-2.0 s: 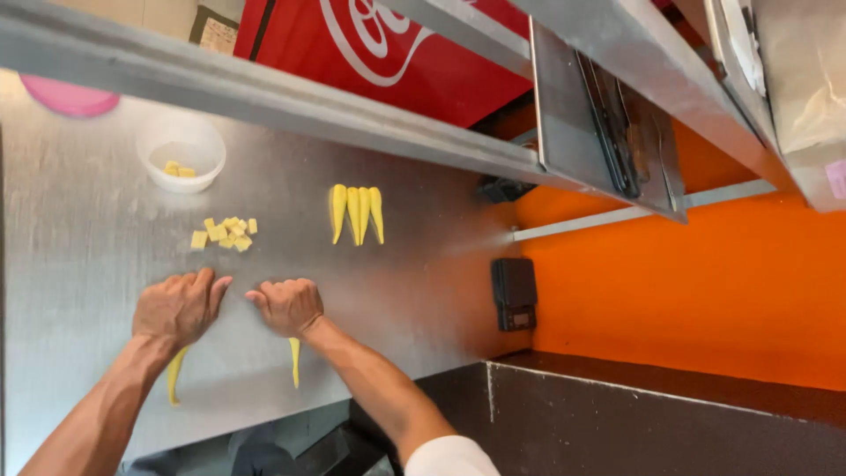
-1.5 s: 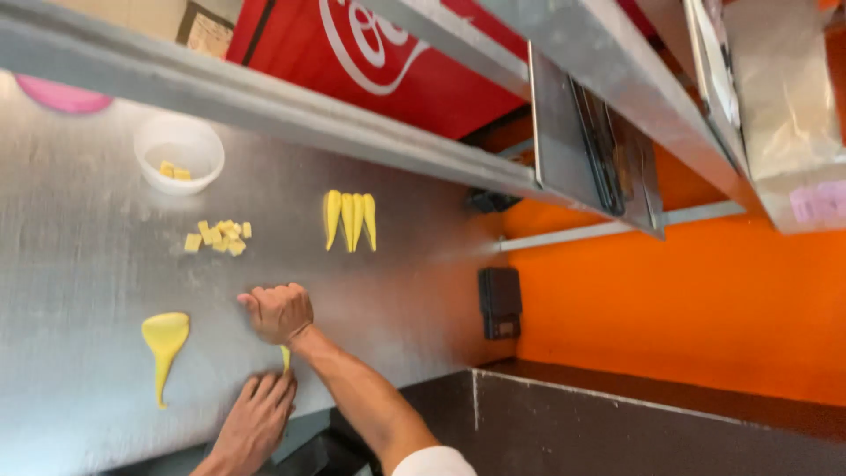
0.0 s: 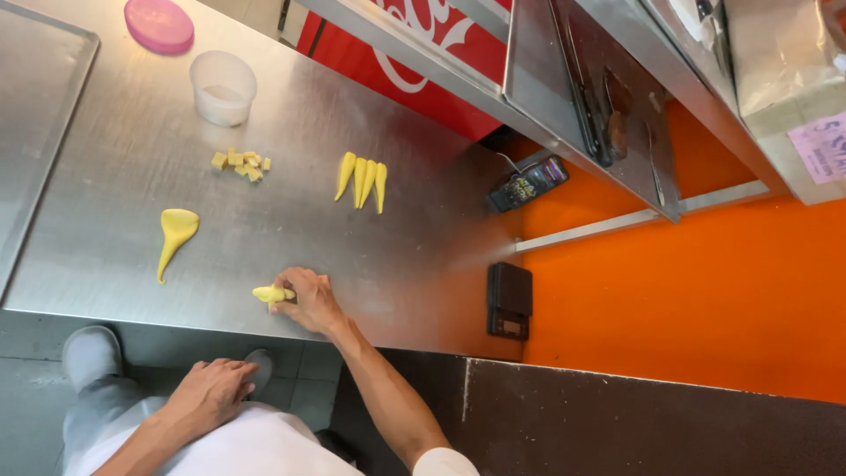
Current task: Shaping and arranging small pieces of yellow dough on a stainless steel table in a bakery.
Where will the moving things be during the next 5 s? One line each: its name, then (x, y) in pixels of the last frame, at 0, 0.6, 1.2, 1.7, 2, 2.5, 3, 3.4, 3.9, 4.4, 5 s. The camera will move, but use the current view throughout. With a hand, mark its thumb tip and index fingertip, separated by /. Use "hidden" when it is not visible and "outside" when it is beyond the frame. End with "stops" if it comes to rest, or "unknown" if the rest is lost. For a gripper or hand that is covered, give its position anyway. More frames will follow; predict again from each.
yellow dough piece: (176, 233) (169, 240) (177, 251) (171, 262) (175, 250) (164, 263) (178, 240) (174, 255) (159, 295) (158, 302) (210, 281)
yellow dough piece: (272, 294) (275, 308) (275, 308) (275, 308) (275, 308) (275, 308) (275, 308) (275, 308) (269, 312) (266, 317) (261, 291)
left hand: (248, 387)/(248, 385) (198, 177)/(191, 189) (227, 187)/(205, 202) (239, 205)/(208, 215) (236, 192)/(211, 201) (236, 211)/(203, 222) (194, 213)/(203, 204) (167, 251)/(177, 238) (152, 342)/(132, 333) (141, 318)/(154, 292) (205, 298)/(216, 271)
right hand: (274, 310)/(279, 290) (105, 304)/(140, 280) (135, 319)/(123, 283) (116, 372)/(137, 314) (124, 368)/(142, 303) (114, 364)/(138, 307) (101, 365)/(135, 313) (93, 379)/(123, 346) (276, 338)/(281, 316) (269, 332)/(269, 317) (244, 294)/(257, 283)

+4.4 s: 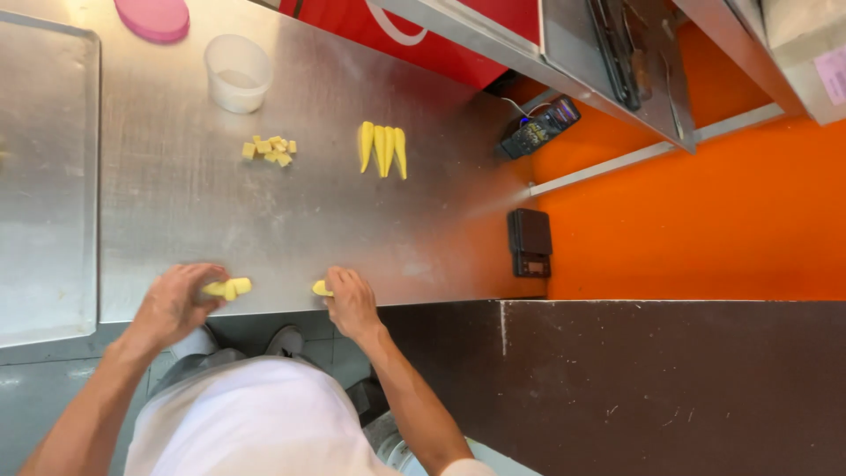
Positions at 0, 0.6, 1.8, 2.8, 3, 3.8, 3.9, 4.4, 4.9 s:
yellow dough piece: (229, 288) (276, 263) (288, 267) stops
yellow dough piece: (321, 287) (314, 264) stops
yellow dough piece: (366, 143) (366, 143) (366, 143) (242, 239) (242, 239) (237, 252) (238, 253) (232, 230) (229, 226)
yellow dough piece: (379, 147) (379, 147) (379, 147) (354, 244) (356, 237) (355, 237) (355, 238) (352, 231) (353, 228)
left hand: (219, 305)/(224, 280) (278, 279)/(279, 253) (314, 215)/(310, 194) (238, 218)/(247, 216) (237, 215)/(244, 206) (276, 204)/(263, 180) (275, 201)/(258, 178) (215, 172)/(224, 180) (239, 260)/(225, 260)
right hand: (331, 300)/(331, 287) (305, 270)/(311, 258) (350, 218)/(347, 216) (360, 227)/(349, 228) (346, 186)/(348, 179) (319, 191)/(322, 170) (318, 191)/(321, 170) (377, 192)/(373, 194) (349, 261)/(360, 271)

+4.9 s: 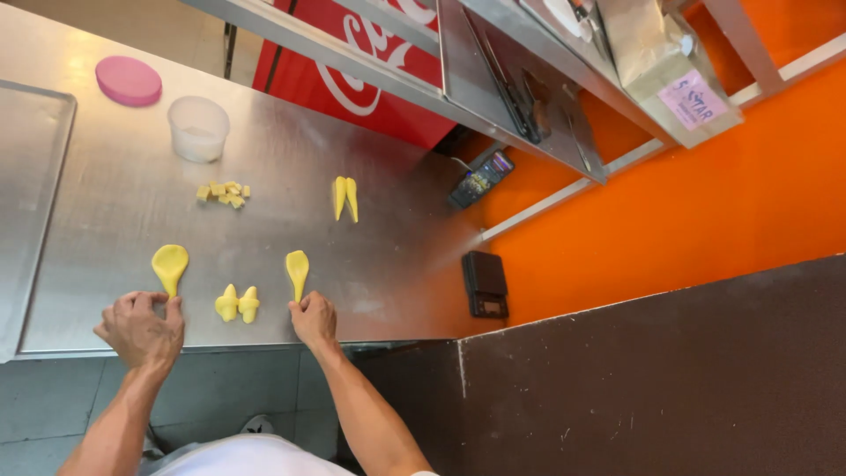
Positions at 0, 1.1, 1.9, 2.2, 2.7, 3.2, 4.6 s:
yellow dough piece: (169, 266) (168, 278) (177, 282) (179, 270) (149, 238) (149, 238) (179, 247)
small yellow butter cube: hidden hidden hidden hidden (229, 207) (290, 253) hidden
left hand: (177, 300)/(162, 301) (181, 344)/(165, 320) (175, 362)/(184, 348) (188, 377)/(191, 347) (207, 217)/(210, 205) (258, 220)/(262, 210) (173, 265)/(180, 262)
right hand: (293, 303)/(304, 312) (288, 325)/(311, 333) (290, 356)/(287, 335) (287, 353)/(288, 332) (225, 213)/(231, 205) (288, 259)/(295, 253) (309, 263)/(304, 268)

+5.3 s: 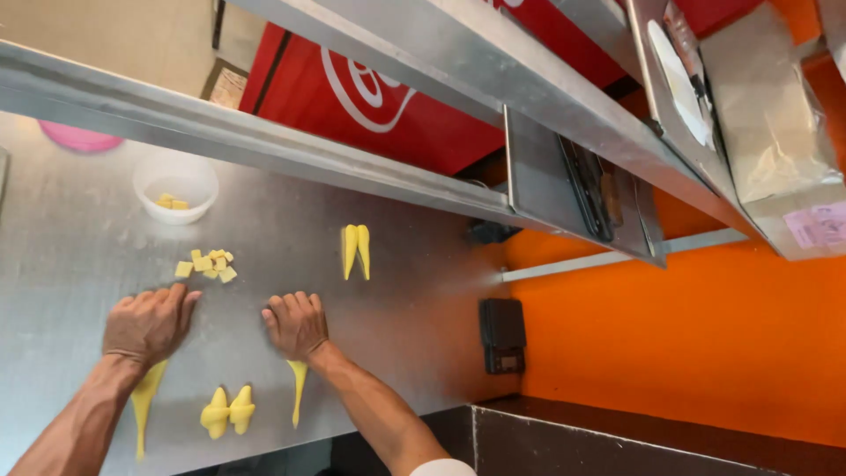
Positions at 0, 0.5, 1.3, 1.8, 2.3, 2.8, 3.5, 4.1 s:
yellow dough piece: (147, 386) (144, 398) (143, 394) (137, 390) (138, 402) (141, 443) outside (170, 429)
yellow dough piece: (299, 376) (299, 371) (299, 369) (293, 362) (293, 380) (291, 409) (272, 448) (276, 405)
left hand: (193, 292)/(173, 307) (206, 302)/(174, 327) (192, 301)/(166, 323) (171, 291)/(170, 319) (139, 381)/(144, 359) (135, 455)/(127, 447) outside/(135, 473) (182, 420)/(173, 404)
right hand: (267, 312)/(276, 312) (263, 312)/(276, 313) (260, 307)/(275, 314) (262, 302)/(279, 312) (296, 375)/(297, 346) (302, 406)/(311, 408) (290, 448)/(288, 455) (266, 407)/(290, 378)

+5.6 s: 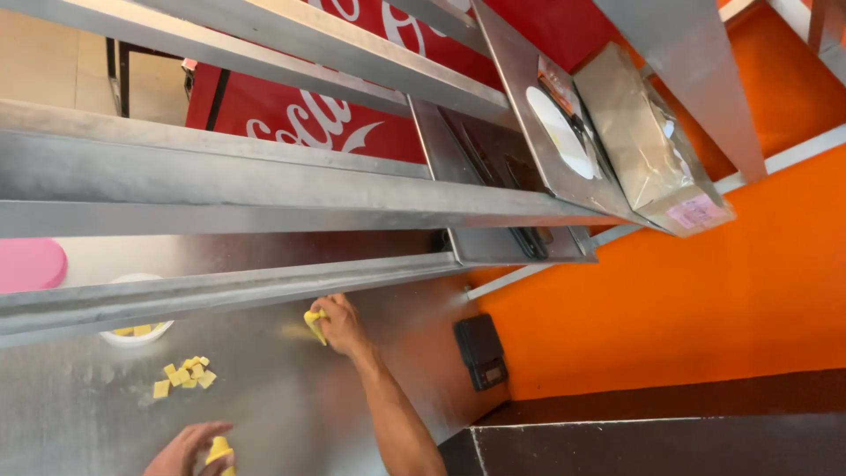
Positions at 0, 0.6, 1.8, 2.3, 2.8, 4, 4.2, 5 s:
yellow dough piece: (219, 456) outside outside outside outside outside outside outside
yellow dough piece: (315, 324) outside (299, 464) (301, 439) (303, 458) (312, 475) (312, 471) (310, 453)
left hand: (237, 445)/(235, 416) outside (180, 447)/(155, 427) outside outside outside outside (174, 377)/(195, 365)
right hand: (322, 323)/(313, 315) (309, 468)/(318, 456) (250, 420)/(253, 391) (316, 452)/(320, 456) outside outside outside (233, 352)/(230, 346)

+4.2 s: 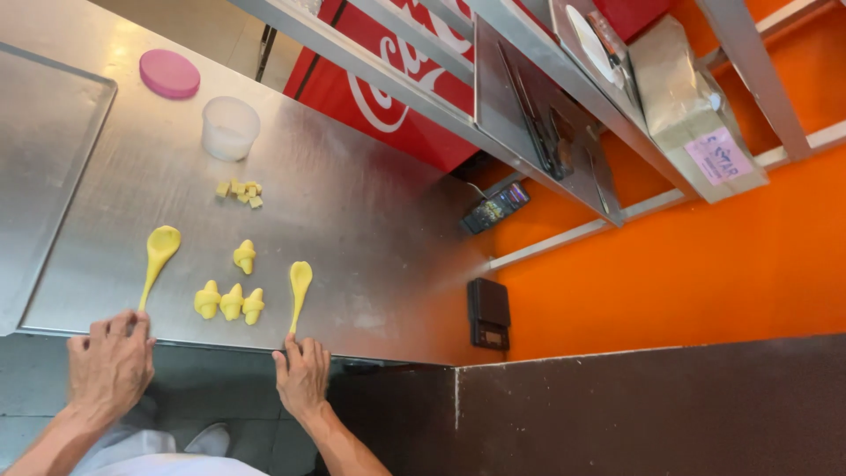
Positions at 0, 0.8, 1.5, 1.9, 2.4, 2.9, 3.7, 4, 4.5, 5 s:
yellow dough piece: (160, 251) (163, 258) (170, 251) (167, 256) (172, 229) (172, 275) (166, 268) (162, 275) (170, 260) (161, 282)
yellow dough piece: (300, 283) (303, 281) (306, 279) (302, 286) (300, 270) (306, 288) (304, 284) (302, 291) (305, 287) (301, 303)
small yellow butter cube: hidden (238, 186) (173, 241) hidden hidden hidden hidden hidden hidden hidden
small yellow butter cube: hidden (267, 196) (310, 270) hidden hidden hidden hidden hidden hidden hidden
left hand: (149, 344)/(141, 317) (226, 186)/(243, 187) (168, 246)/(167, 244) (165, 250)/(177, 236) (198, 240)/(174, 248) (222, 215)/(198, 228) (220, 216)/(194, 227) (217, 218)/(199, 230) (169, 259)/(172, 238) (145, 283)/(155, 287)
right hand: (276, 353)/(287, 337) (273, 194)/(273, 189) (316, 275)/(310, 274) (309, 276)/(301, 263) (305, 276)/(302, 275) (289, 232)/(297, 243) (283, 229)/(295, 247) (280, 236)/(294, 253) (304, 282)/(307, 269) (310, 312)/(310, 299)

